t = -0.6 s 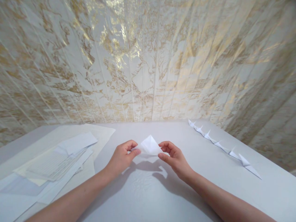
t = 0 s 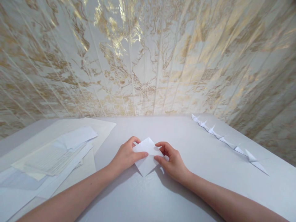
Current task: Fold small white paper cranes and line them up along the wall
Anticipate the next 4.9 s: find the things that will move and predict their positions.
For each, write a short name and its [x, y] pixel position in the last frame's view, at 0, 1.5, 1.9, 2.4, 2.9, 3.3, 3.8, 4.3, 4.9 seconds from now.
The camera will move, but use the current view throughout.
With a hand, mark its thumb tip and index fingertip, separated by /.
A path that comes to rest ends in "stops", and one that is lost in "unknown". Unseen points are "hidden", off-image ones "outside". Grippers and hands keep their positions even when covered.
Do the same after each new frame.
left hand: [146, 153]/[141, 146] [142, 158]/[145, 143] [142, 157]/[145, 140] [141, 154]/[146, 146] [139, 153]/[143, 153] [139, 154]/[146, 149] [136, 153]/[141, 151] [137, 150]/[141, 149] [140, 150]/[145, 144]
right hand: [156, 156]/[156, 147] [155, 159]/[151, 156] [156, 158]/[153, 156] [158, 155]/[154, 152] [156, 156]/[154, 155] [154, 158]/[151, 152] [157, 156]/[153, 153] [158, 154]/[155, 155] [149, 148]/[146, 151]

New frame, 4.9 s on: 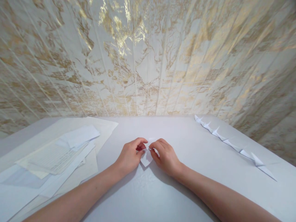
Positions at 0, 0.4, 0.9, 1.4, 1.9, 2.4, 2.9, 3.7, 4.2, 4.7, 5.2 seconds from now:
partly folded white origami paper: [147, 154] [147, 156] [148, 157] [148, 158] [148, 160] [150, 154] [149, 151] [147, 146] stops
left hand: [143, 151]/[148, 144] [143, 150]/[149, 141] [143, 154]/[149, 146] [143, 152]/[150, 137] [144, 152]/[150, 135] [152, 163]/[149, 137] [151, 158]/[154, 145] [149, 153]/[149, 147] [150, 155]/[150, 149] [151, 153]/[150, 149] [151, 152]/[150, 149]
right hand: [152, 149]/[149, 152] [149, 149]/[147, 149] [150, 149]/[147, 152] [149, 151]/[146, 148] [149, 152]/[146, 153] [151, 147]/[151, 148] [150, 149]/[150, 149] [155, 144]/[155, 142] [153, 147]/[154, 148] stops

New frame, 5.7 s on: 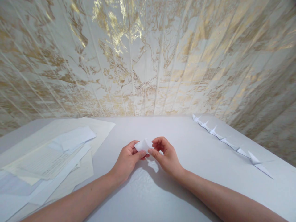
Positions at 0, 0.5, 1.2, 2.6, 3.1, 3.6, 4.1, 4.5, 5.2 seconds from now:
partly folded white origami paper: [142, 146] [146, 148] [146, 148] [144, 149] [144, 148] [145, 148] [146, 148] [147, 147] [147, 152]
left hand: [148, 151]/[146, 147] [142, 147]/[144, 145] [145, 151]/[141, 152] [148, 155]/[140, 140] [148, 154]/[139, 139] [145, 149]/[137, 138] [143, 149]/[140, 144] [142, 146]/[140, 142] [148, 159]/[144, 161]
right hand: [149, 150]/[153, 146] [151, 148]/[152, 150] [150, 148]/[152, 150] [148, 150]/[151, 146] [148, 150]/[150, 154] [149, 151]/[152, 156] [148, 151]/[153, 155] [148, 150]/[153, 154] [147, 153]/[152, 157]

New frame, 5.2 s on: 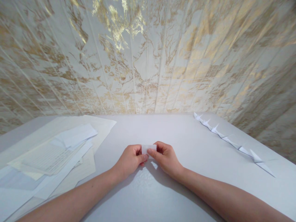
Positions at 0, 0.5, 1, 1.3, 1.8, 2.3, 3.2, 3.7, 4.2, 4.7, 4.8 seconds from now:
partly folded white origami paper: [148, 149] [149, 149] [147, 153] [148, 160] [145, 156] [145, 156] [148, 146] [148, 148] [149, 153] [148, 148] [148, 146]
left hand: [149, 156]/[145, 158] [148, 154]/[141, 157] [147, 149]/[143, 152] [150, 153]/[146, 157] [143, 146]/[139, 152] [146, 148]/[142, 153] [145, 148]/[146, 142] [145, 144]/[147, 144] [144, 149]/[143, 151] [146, 149]/[141, 149] [146, 150]/[141, 148]
right hand: [148, 150]/[153, 154] [154, 142]/[157, 148] [148, 151]/[152, 153] [149, 153]/[150, 155] [153, 151]/[153, 153] [147, 151]/[149, 155] [152, 143]/[153, 140] [151, 145]/[152, 144] [154, 141]/[150, 146] [149, 149]/[150, 147] [150, 148]/[151, 148]

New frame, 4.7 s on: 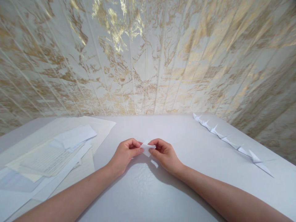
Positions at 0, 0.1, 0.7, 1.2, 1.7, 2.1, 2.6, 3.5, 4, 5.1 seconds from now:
partly folded white origami paper: [147, 149] [147, 147] [147, 150] [145, 149] [147, 159] [146, 157] [149, 159] [148, 159] [148, 160] [147, 165]
left hand: [146, 150]/[140, 150] [145, 150]/[140, 149] [145, 146]/[147, 146] [144, 152]/[146, 142] [144, 164]/[145, 163] [143, 162]/[145, 161] [145, 162]/[145, 166] [145, 159]/[141, 163] [145, 158]/[142, 163] [140, 158]/[142, 165]
right hand: [149, 150]/[149, 148] [149, 149]/[150, 149] [151, 147]/[149, 149] [150, 152]/[147, 151] [151, 160]/[147, 159] [151, 158]/[148, 158] [154, 163]/[153, 166] [154, 160]/[154, 164] [154, 160]/[154, 164] [155, 158]/[150, 163]

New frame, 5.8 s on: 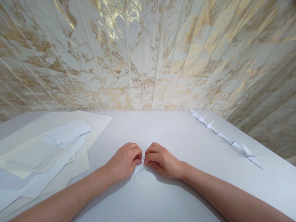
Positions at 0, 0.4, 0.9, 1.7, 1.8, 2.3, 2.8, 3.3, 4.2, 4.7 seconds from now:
partly folded white origami paper: [140, 166] [140, 166] [140, 166] [141, 166] [140, 167] [140, 167] [141, 166] [142, 165] [142, 163] [143, 158]
left hand: [138, 159]/[140, 163] [133, 167]/[137, 165] unknown
right hand: [148, 162]/[145, 168] [146, 163]/[145, 164] [146, 161]/[146, 163] [143, 167]/[143, 166] [143, 165]/[143, 166] [143, 162]/[144, 165] [144, 161]/[144, 164] [146, 159]/[145, 163] [145, 159]/[143, 156] [149, 159]/[149, 157]

